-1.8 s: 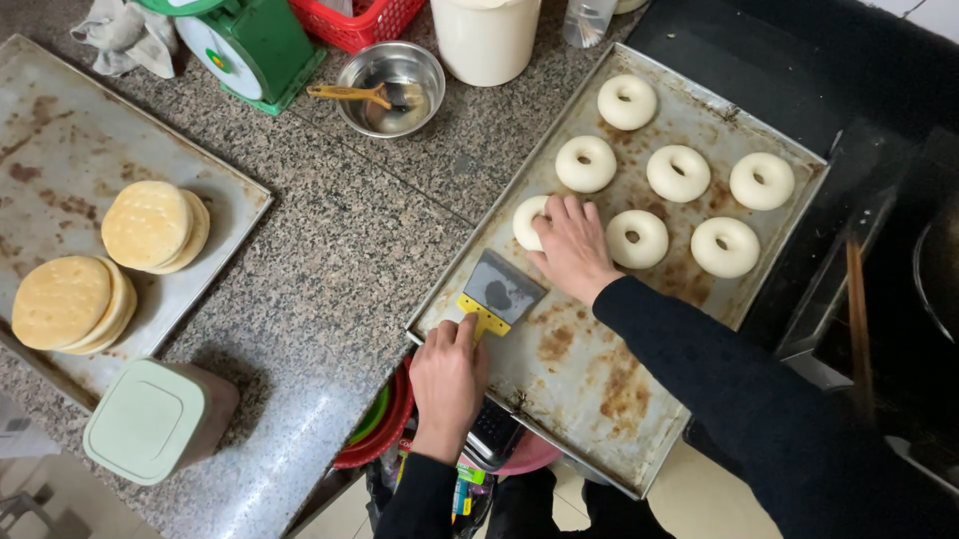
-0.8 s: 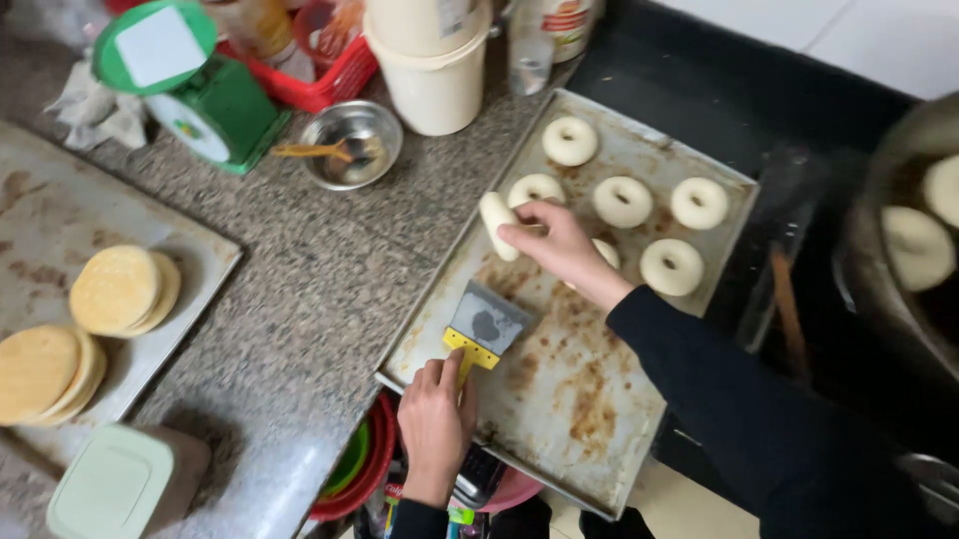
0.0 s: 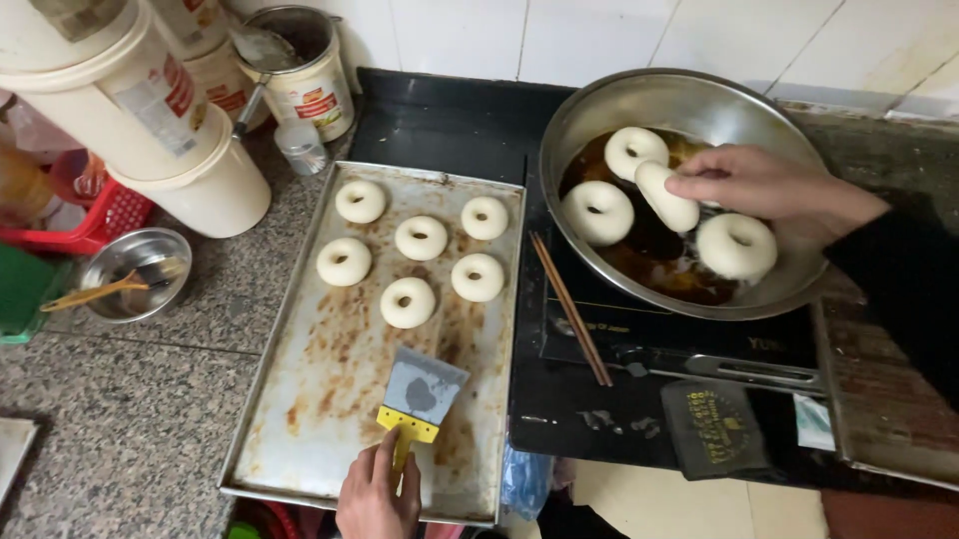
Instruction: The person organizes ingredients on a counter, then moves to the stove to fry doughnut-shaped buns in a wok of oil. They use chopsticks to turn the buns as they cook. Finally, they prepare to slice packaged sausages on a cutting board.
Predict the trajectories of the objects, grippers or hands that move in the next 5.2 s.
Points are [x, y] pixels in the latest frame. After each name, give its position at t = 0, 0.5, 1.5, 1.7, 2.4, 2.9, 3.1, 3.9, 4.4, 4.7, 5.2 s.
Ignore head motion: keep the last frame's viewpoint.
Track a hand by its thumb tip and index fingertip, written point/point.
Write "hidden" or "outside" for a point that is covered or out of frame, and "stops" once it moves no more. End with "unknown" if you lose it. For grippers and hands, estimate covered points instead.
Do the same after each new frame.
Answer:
yellow-handled metal scraper: [415, 407] [427, 421] [411, 430] [403, 433] [399, 435] [411, 427] stops
wooden chopstick: [566, 310] [566, 310] [566, 310] [566, 310] [566, 310] [566, 310] [580, 306] [755, 287] [662, 228] [656, 224] [629, 182]
wooden chopstick: [574, 308] [574, 308] [574, 308] [574, 308] [574, 308] [574, 308] [585, 304] [759, 287] [874, 191] [824, 182] [816, 176]
left hand: [407, 456]/[394, 426] [421, 470]/[408, 445] [408, 479]/[394, 453] [399, 481]/[385, 455] [418, 479]/[398, 444] [597, 364]/[610, 332] [606, 377]/[616, 344] [785, 437]/[793, 405] [669, 265]/[666, 240] [666, 248]/[654, 236] [657, 185]/[632, 184]
right hand: [666, 188]/[672, 206] [659, 208]/[671, 200] [650, 194]/[666, 183] [597, 302]/[597, 283] [581, 453]/[567, 446] [753, 435]/[725, 430] [772, 435]/[743, 429] [729, 366]/[719, 351] [873, 196]/[845, 191] [843, 179]/[824, 171] [842, 178]/[821, 167]

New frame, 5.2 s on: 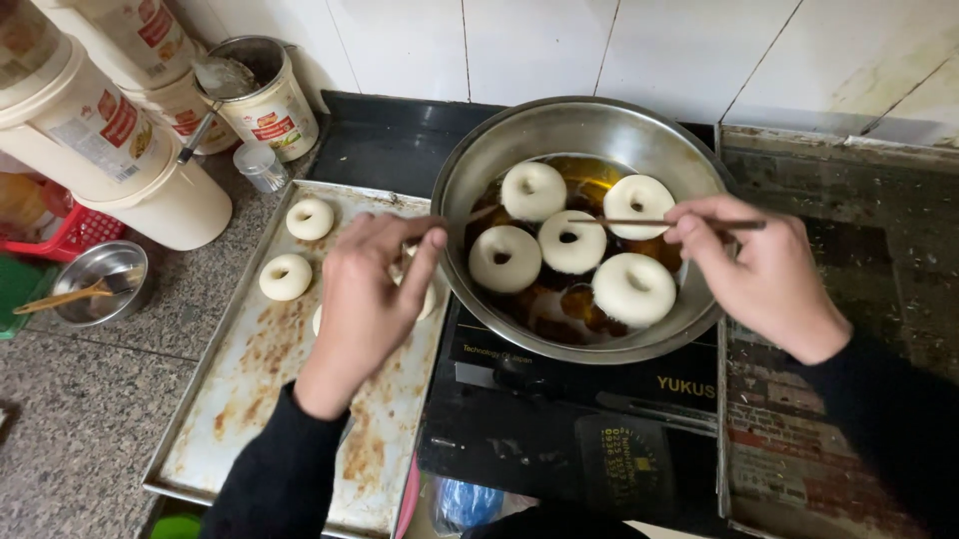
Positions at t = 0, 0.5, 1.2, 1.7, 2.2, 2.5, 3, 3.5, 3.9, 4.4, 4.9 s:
ring-shaped dough bun: [638, 207] [638, 207] [638, 207] [638, 207] [638, 207] [638, 207] [636, 201] [632, 198] [629, 185] stops
wooden chopstick: [442, 229] [453, 202] [455, 190] [482, 189] [532, 185] [559, 191] [565, 181] [590, 190] [525, 176] [484, 227] [491, 216]
wooden chopstick: [664, 223] [622, 174] [604, 176] [616, 181] [758, 177] [746, 196] [731, 198] [739, 201] [742, 206] [688, 226] [672, 230]
left hand: [442, 237]/[440, 232] [429, 194]/[437, 195] [421, 179]/[432, 176] [459, 182]/[472, 181] [517, 172]/[524, 173] [554, 176]/[556, 178] [550, 161]/[555, 182] [580, 172]/[585, 181] [503, 164]/[510, 181] [466, 212]/[474, 214] [464, 205]/[477, 208]
right hand: [685, 227]/[670, 214] [641, 168]/[628, 173] [621, 164]/[605, 170] [638, 163]/[620, 175] [792, 163]/[763, 174] [777, 192]/[755, 196] [758, 183]/[734, 195] [773, 181]/[742, 204] [780, 194]/[760, 244] [713, 223]/[687, 225] [693, 221]/[670, 226]

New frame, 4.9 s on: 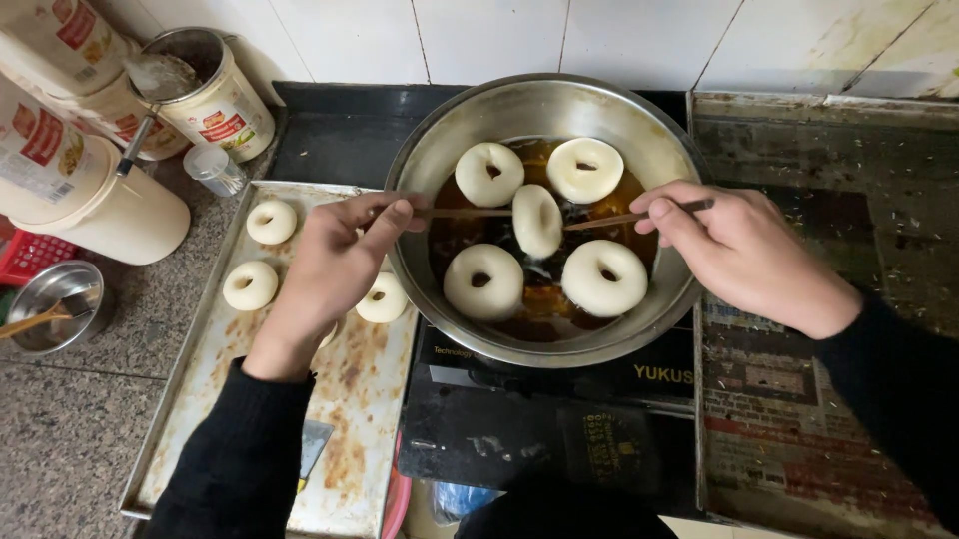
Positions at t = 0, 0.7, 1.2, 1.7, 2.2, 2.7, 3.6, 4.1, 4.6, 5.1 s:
ring-shaped dough bun: [536, 222] [545, 228] [538, 228] [538, 228] [538, 228] [538, 228] [533, 231] [534, 241] stops
ring-shaped dough bun: [604, 277] [604, 277] [604, 277] [600, 281] [612, 274] [623, 273] [597, 287] stops
ring-shaped dough bun: [482, 281] [482, 281] [482, 281] [482, 281] [482, 281] [482, 281] [506, 286] [512, 287] [513, 285] [493, 283]
wooden chopstick: [445, 213] [487, 224] [482, 261] [508, 292] [533, 272] [542, 270] [396, 287] [384, 290] [400, 294] [388, 290]
wooden chopstick: [635, 217] [657, 221] [737, 229] [730, 267] [713, 266] [765, 263] [629, 228] [640, 242] [630, 282] [593, 275]
left hand: [408, 206]/[426, 207] [457, 215]/[473, 217] [444, 253]/[460, 264] [492, 288]/[502, 297] [501, 279]/[514, 266] [508, 277]/[521, 263] [344, 294]/[365, 280] [329, 294]/[352, 301] [378, 292]/[395, 285] [348, 289]/[368, 286]
right hand: [655, 208]/[634, 212] [681, 208]/[654, 215] [781, 215]/[756, 255] [761, 257]/[732, 264] [733, 259]/[704, 267] [807, 253]/[783, 291] [655, 228]/[648, 254] [667, 239]/[672, 286] [657, 289]/[632, 273] [611, 271]/[591, 273]

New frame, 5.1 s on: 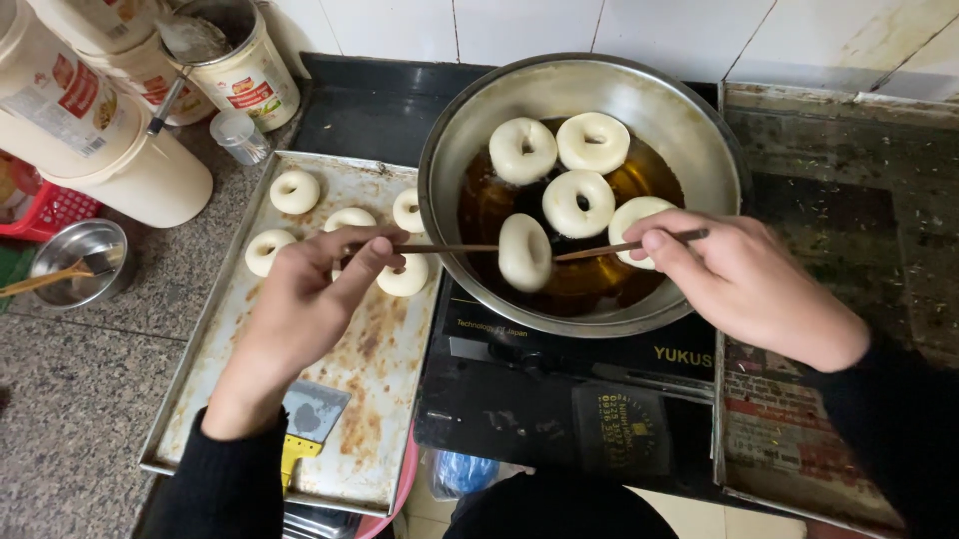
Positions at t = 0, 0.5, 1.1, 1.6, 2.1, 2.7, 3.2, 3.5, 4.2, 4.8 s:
ring-shaped dough bun: [593, 142] [593, 142] [593, 142] [593, 142] [600, 153] [633, 169] stops
ring-shaped dough bun: [524, 252] [512, 255] [491, 230] stops
wooden chopstick: [427, 249] [457, 258] [423, 247] [467, 183] [473, 155] [460, 168] [440, 164] [377, 160] [300, 330] [414, 326]
wooden chopstick: [628, 246] [629, 240] [669, 208] [708, 172] [698, 146] [678, 142] [652, 133] [538, 187] [303, 331] [419, 327]
left hand: [391, 244]/[407, 245] [426, 257]/[441, 251] [382, 247]/[398, 243] [433, 193]/[450, 179] [452, 151]/[460, 147] [454, 180]/[461, 171] [432, 198]/[441, 172] [350, 241]/[352, 211] [340, 416]/[337, 391] [433, 389]/[428, 372]
right hand: [648, 240]/[625, 244] [647, 227]/[622, 235] [693, 204]/[671, 196] [741, 171]/[717, 160] [729, 138]/[708, 137] [703, 144]/[684, 143] [680, 165]/[664, 140] [561, 241]/[543, 202] [354, 433]/[332, 368] [460, 425]/[448, 372]

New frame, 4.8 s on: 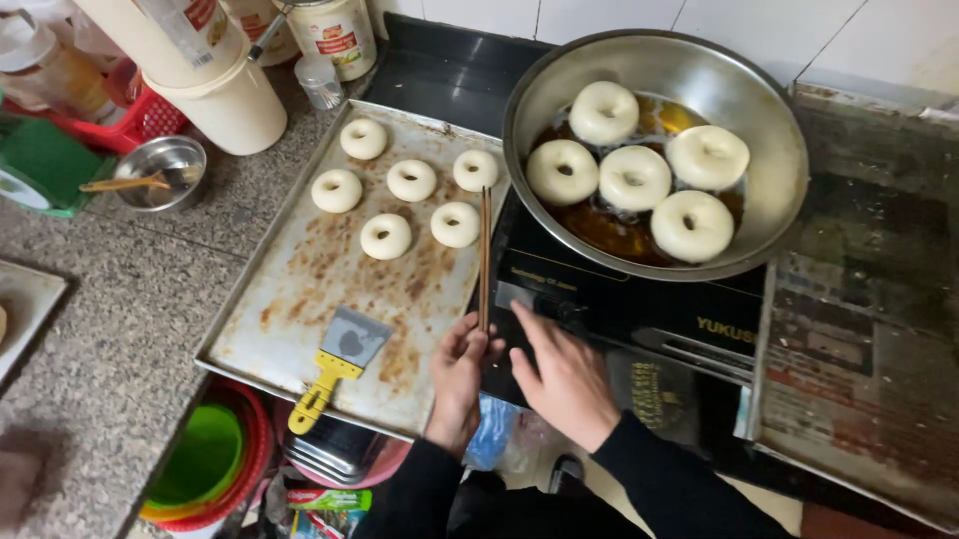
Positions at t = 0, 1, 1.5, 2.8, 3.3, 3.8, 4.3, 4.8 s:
wooden chopstick: [482, 262] [533, 279] [533, 279] hidden hidden hidden hidden hidden
wooden chopstick: [489, 262] [538, 278] [538, 278] hidden hidden hidden hidden hidden
left hand: [481, 334]/[477, 319] [504, 344]/[490, 331] outside/[788, 486] outside outside outside outside outside
right hand: [518, 355]/[513, 304] [668, 408]/[660, 366] [727, 460]/[678, 396] outside outside outside outside outside

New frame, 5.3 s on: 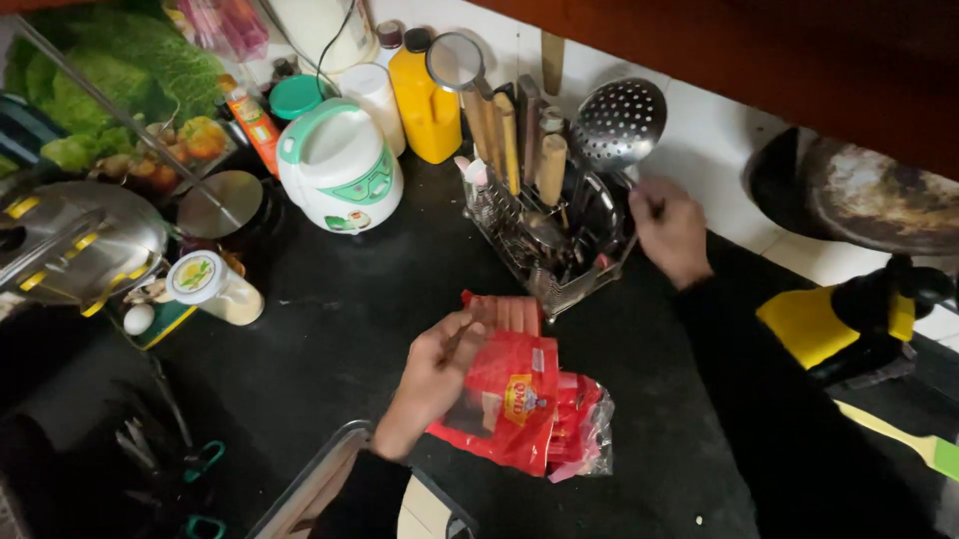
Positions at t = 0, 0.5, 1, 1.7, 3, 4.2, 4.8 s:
round dark cutting board: hidden hidden [606, 198] [646, 223] outside outside outside
left hand: [482, 327]/[493, 323] [427, 369]/[444, 358] [424, 394]/[437, 385] [400, 438]/[413, 424] [488, 501]/[501, 486] outside outside
right hand: [631, 192]/[638, 200] [610, 142]/[608, 126] [616, 153]/[606, 136] [692, 157]/[680, 163] outside outside outside

